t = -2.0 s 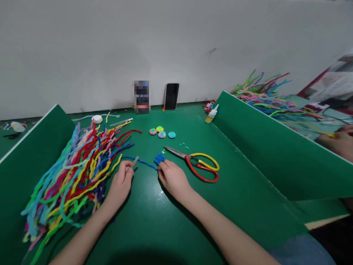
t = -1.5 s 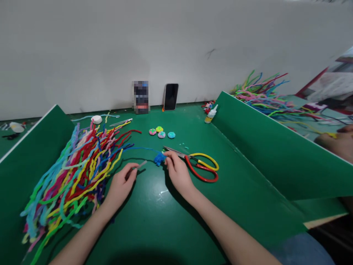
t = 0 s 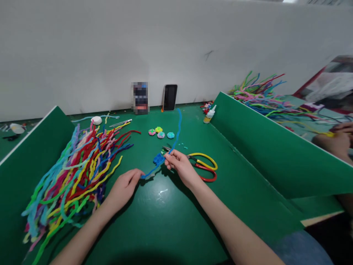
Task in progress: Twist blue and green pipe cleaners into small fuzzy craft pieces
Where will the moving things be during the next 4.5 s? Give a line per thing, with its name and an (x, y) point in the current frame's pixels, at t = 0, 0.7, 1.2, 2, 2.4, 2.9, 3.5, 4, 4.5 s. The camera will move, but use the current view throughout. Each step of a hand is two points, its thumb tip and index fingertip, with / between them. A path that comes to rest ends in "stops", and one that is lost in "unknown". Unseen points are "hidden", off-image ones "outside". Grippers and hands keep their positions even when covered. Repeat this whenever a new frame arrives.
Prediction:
long blue pipe cleaner: (174, 146) (175, 150) (193, 166) (189, 146) (176, 159) (167, 144) (162, 146) (164, 150) (164, 154)
thin flat grey strip: (141, 177) hidden hidden hidden (137, 175) (142, 169) (148, 176) (153, 183) (154, 186)
left hand: (141, 172)/(145, 178) (142, 173)/(144, 178) (141, 177)/(149, 175) (146, 177)/(147, 181) (141, 170)/(140, 175) (137, 170)/(140, 171) (146, 178)/(148, 184) (147, 178)/(145, 189) (149, 181)/(145, 187)
right hand: (164, 155)/(169, 159) (163, 157)/(164, 159) (151, 173)/(151, 175) (151, 172)/(152, 175) (148, 176)/(149, 182) (150, 175)/(149, 178) (149, 174)/(151, 175) (151, 169)/(153, 171) (150, 173)/(151, 173)

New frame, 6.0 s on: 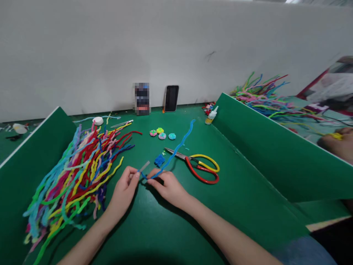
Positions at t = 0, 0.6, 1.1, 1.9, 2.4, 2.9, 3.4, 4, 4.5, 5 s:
long blue pipe cleaner: (173, 155) (180, 163) (187, 169) (191, 164) (188, 161) (196, 174) (191, 172) (196, 181) (191, 175) (184, 167)
thin flat grey strip: (143, 168) (147, 170) hidden hidden (146, 174) (147, 176) (149, 168) hidden hidden hidden
left hand: (139, 173)/(138, 177) (141, 176)/(143, 175) (145, 180)/(148, 181) (147, 184)/(149, 189) (143, 177)/(147, 172) (146, 180)/(147, 171) (143, 178)/(141, 181) (146, 180)/(145, 183) (148, 180)/(147, 180) (150, 183)/(145, 188)
right hand: (148, 180)/(146, 184) (146, 184)/(142, 186) (150, 180)/(146, 183) (153, 173)/(151, 178) (154, 171)/(151, 177) (154, 172)/(151, 174) (152, 176)/(146, 177) (152, 175)/(149, 177) stops

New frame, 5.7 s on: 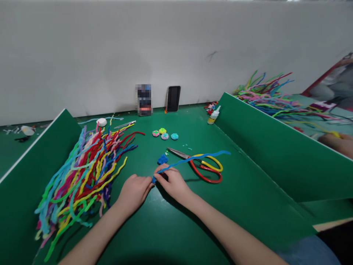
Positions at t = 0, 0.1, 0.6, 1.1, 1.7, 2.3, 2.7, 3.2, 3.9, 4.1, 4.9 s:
long blue pipe cleaner: (186, 160) (186, 161) (179, 158) (178, 157) (176, 162) (184, 162) (199, 174) (190, 199) (175, 209) (174, 208) (174, 199)
thin flat grey strip: hidden hidden hidden hidden (165, 183) (158, 178) (155, 171) (153, 170) (155, 170) (155, 170) hidden
left hand: (154, 182)/(149, 186) (155, 183)/(149, 187) (155, 184)/(151, 187) (155, 186)/(150, 189) (156, 189)/(153, 193) (149, 182)/(149, 191) (147, 178)/(148, 184) (145, 177)/(147, 179) (146, 176)/(149, 176) (147, 177)/(149, 178) (148, 178)/(150, 182)
right hand: (156, 173)/(154, 178) (155, 174)/(153, 179) (156, 178)/(155, 182) (155, 179)/(156, 180) (160, 180)/(159, 179) (156, 181)/(154, 178) (152, 179)/(154, 180) (153, 179)/(150, 182) (153, 180)/(150, 183) (154, 177)/(149, 179) (154, 173)/(151, 175)

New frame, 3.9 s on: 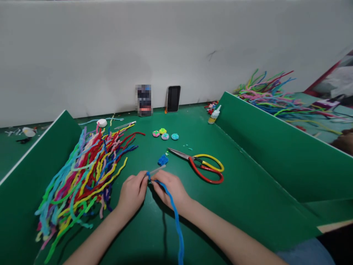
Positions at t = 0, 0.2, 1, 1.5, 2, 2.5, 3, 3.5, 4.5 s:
long blue pipe cleaner: (175, 211) (175, 209) (174, 200) (175, 199) (184, 194) (188, 157) (174, 159) (169, 159) (184, 175)
thin flat grey strip: (155, 171) (155, 171) hidden hidden hidden hidden (169, 192) (165, 188) (152, 168)
left hand: (146, 177)/(149, 177) (147, 178)/(150, 179) (148, 179)/(150, 183) (148, 179)/(151, 181) (149, 181)/(150, 184) (150, 185)/(154, 183) (152, 190)/(158, 187) (149, 187)/(152, 194) (145, 175)/(147, 180)
right hand: (153, 181)/(150, 184) (154, 178)/(149, 180) (154, 174)/(151, 176) (156, 174)/(151, 177) (155, 175)/(152, 178) (158, 184)/(160, 184) (161, 191)/(161, 185) (153, 184)/(155, 179) (152, 178)/(149, 180)

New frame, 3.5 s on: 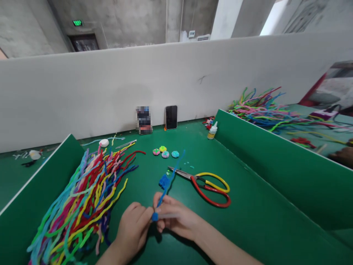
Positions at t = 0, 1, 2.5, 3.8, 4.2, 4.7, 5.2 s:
long blue pipe cleaner: (170, 182) (188, 200) (193, 203) (195, 202) (193, 197) (191, 195) (191, 192)
thin flat grey strip: (167, 216) (154, 192) (157, 193) hidden hidden hidden hidden
left hand: (150, 215)/(154, 223) (146, 200)/(149, 205) (148, 201)/(153, 204) (149, 204)/(152, 208) (151, 205)/(153, 209) (153, 206)/(154, 212) (153, 207)/(155, 211)
right hand: (155, 211)/(156, 206) (153, 203)/(151, 206) (158, 204)/(155, 207) (159, 201)/(154, 200) (159, 199)/(154, 201) stops

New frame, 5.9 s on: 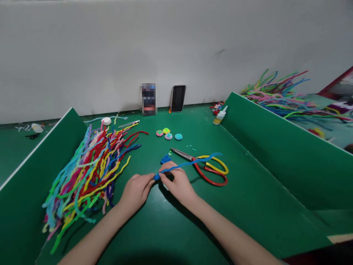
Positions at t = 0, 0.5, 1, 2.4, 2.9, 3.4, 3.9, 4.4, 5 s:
long blue pipe cleaner: (186, 163) (182, 161) (177, 160) (168, 163) (170, 162) (179, 161) (179, 163) (176, 166) (175, 167)
thin flat grey strip: hidden hidden hidden (169, 184) (170, 183) (166, 178) (161, 173) (156, 167) (156, 166)
left hand: (154, 180)/(157, 178) (154, 180)/(156, 177) (154, 181)/(158, 177) (155, 183)/(159, 184) (155, 183)/(160, 184) (153, 180)/(157, 179) (150, 176)/(154, 177) (147, 173)/(150, 173) (147, 172)/(149, 172)
right hand: (162, 173)/(159, 176) (162, 174)/(160, 177) (162, 177)/(162, 178) (162, 179)/(162, 176) (164, 173)/(165, 170) (160, 176)/(163, 173) (158, 181)/(158, 179) stops

